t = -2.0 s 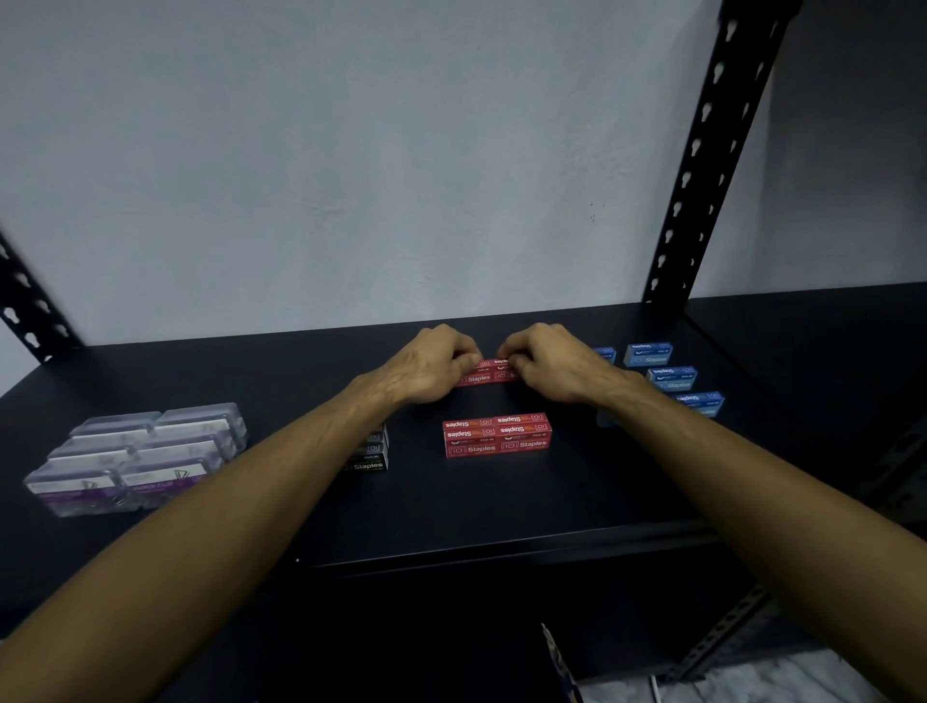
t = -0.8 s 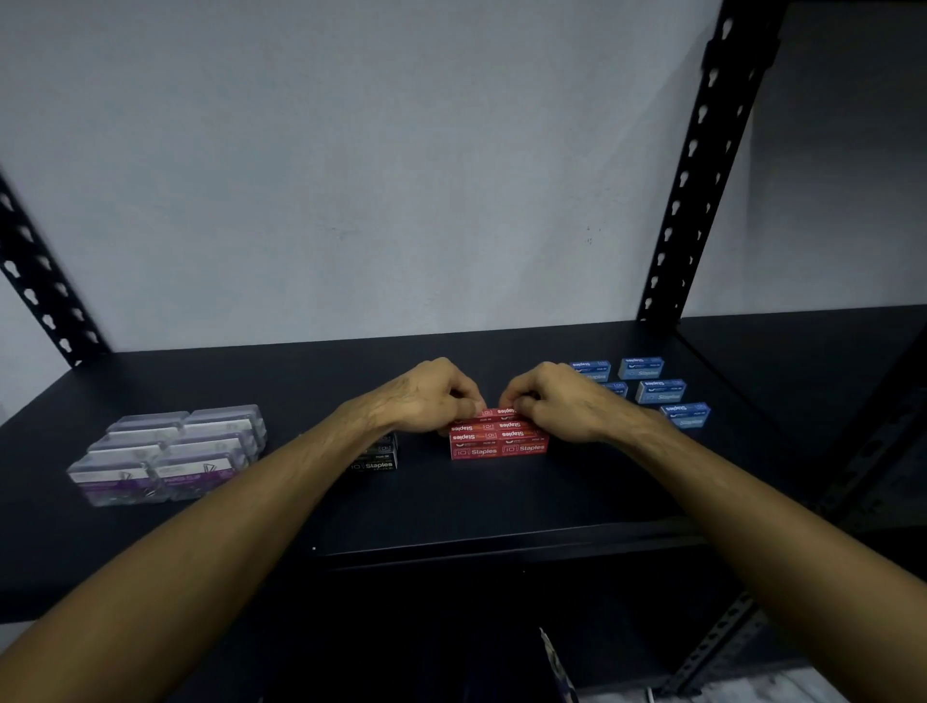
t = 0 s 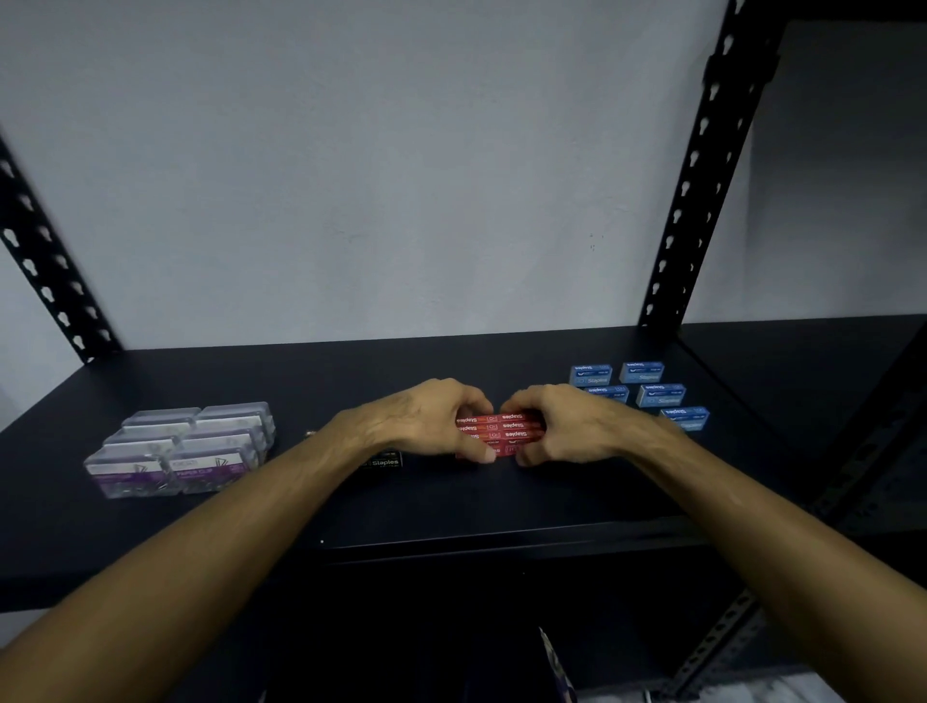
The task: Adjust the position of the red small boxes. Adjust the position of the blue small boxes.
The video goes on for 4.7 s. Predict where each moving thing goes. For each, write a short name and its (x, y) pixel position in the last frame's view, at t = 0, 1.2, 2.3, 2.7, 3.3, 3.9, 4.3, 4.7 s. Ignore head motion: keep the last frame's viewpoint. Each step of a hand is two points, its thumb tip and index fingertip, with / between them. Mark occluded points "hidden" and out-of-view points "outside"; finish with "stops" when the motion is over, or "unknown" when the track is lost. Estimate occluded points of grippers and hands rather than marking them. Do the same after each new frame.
small blue staple box: (685, 419) (685, 419) (657, 422) (653, 424) (644, 429) (654, 430) stops
left hand: (497, 453)/(494, 416) (548, 386)/(531, 362) (627, 419)/(621, 416) (626, 422)/(618, 421) (635, 427)/(614, 417) (615, 385)/(608, 378) (617, 389)/(612, 390) (617, 389)/(616, 392)
right hand: (513, 458)/(498, 419) (562, 394)/(554, 355) (670, 420)/(652, 422) (661, 422)/(644, 420) (658, 429)/(641, 411) (674, 382)/(651, 378) (666, 381)/(642, 379) (655, 381)/(631, 385)

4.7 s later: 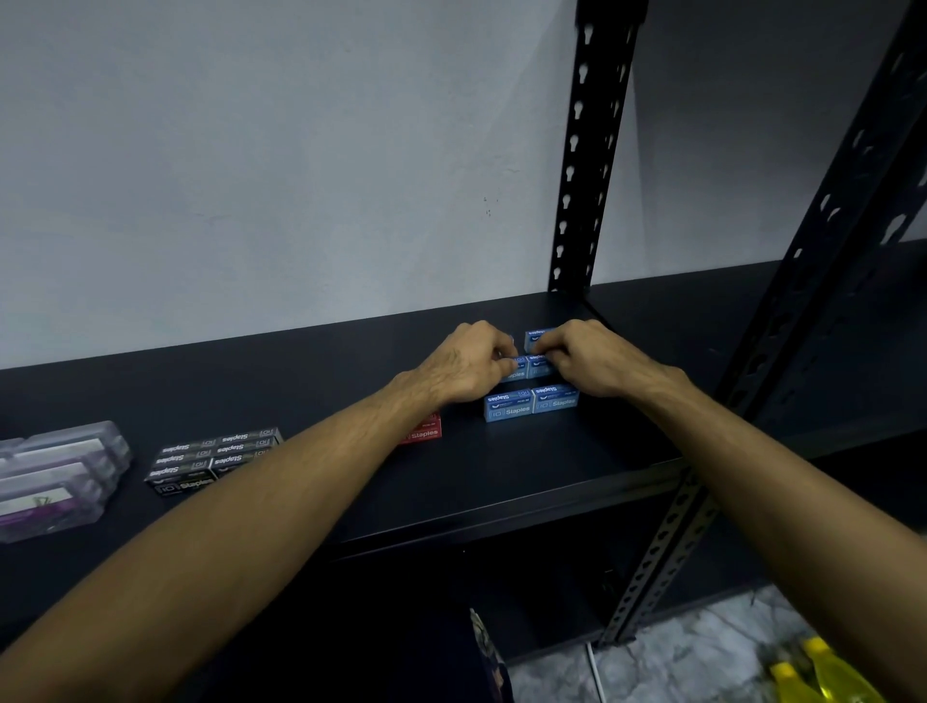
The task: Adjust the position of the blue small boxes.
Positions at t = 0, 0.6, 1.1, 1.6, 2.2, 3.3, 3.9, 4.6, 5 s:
small blue staple box: (516, 368) (510, 383) (509, 393) (511, 391) hidden (498, 397) stops
small blue staple box: (542, 365) (543, 380) (544, 386) stops
small blue staple box: (497, 346) (497, 346) (497, 346) (497, 346) (497, 346) (501, 347) (500, 356) (500, 385) (502, 388)
small blue staple box: (536, 339) (536, 339) (536, 339) (536, 339) (536, 339) (527, 343) (526, 351) (530, 379) (530, 383)
left hand: (514, 361)/(515, 364) (508, 373)/(513, 381) (520, 384)/(517, 390) (515, 411)/(513, 395) (531, 388)/(508, 345) (496, 344)/(496, 342) (497, 338)/(501, 345) (498, 375)/(503, 384) (507, 373)/(509, 385)
right hand: (551, 348)/(531, 354) (547, 361)/(527, 376) (548, 372)/(529, 381) (551, 407)/(530, 392) (537, 400)/(522, 378) (542, 333)/(524, 329) (540, 334)/(517, 344) (542, 364)/(520, 381) (539, 372)/(519, 382)

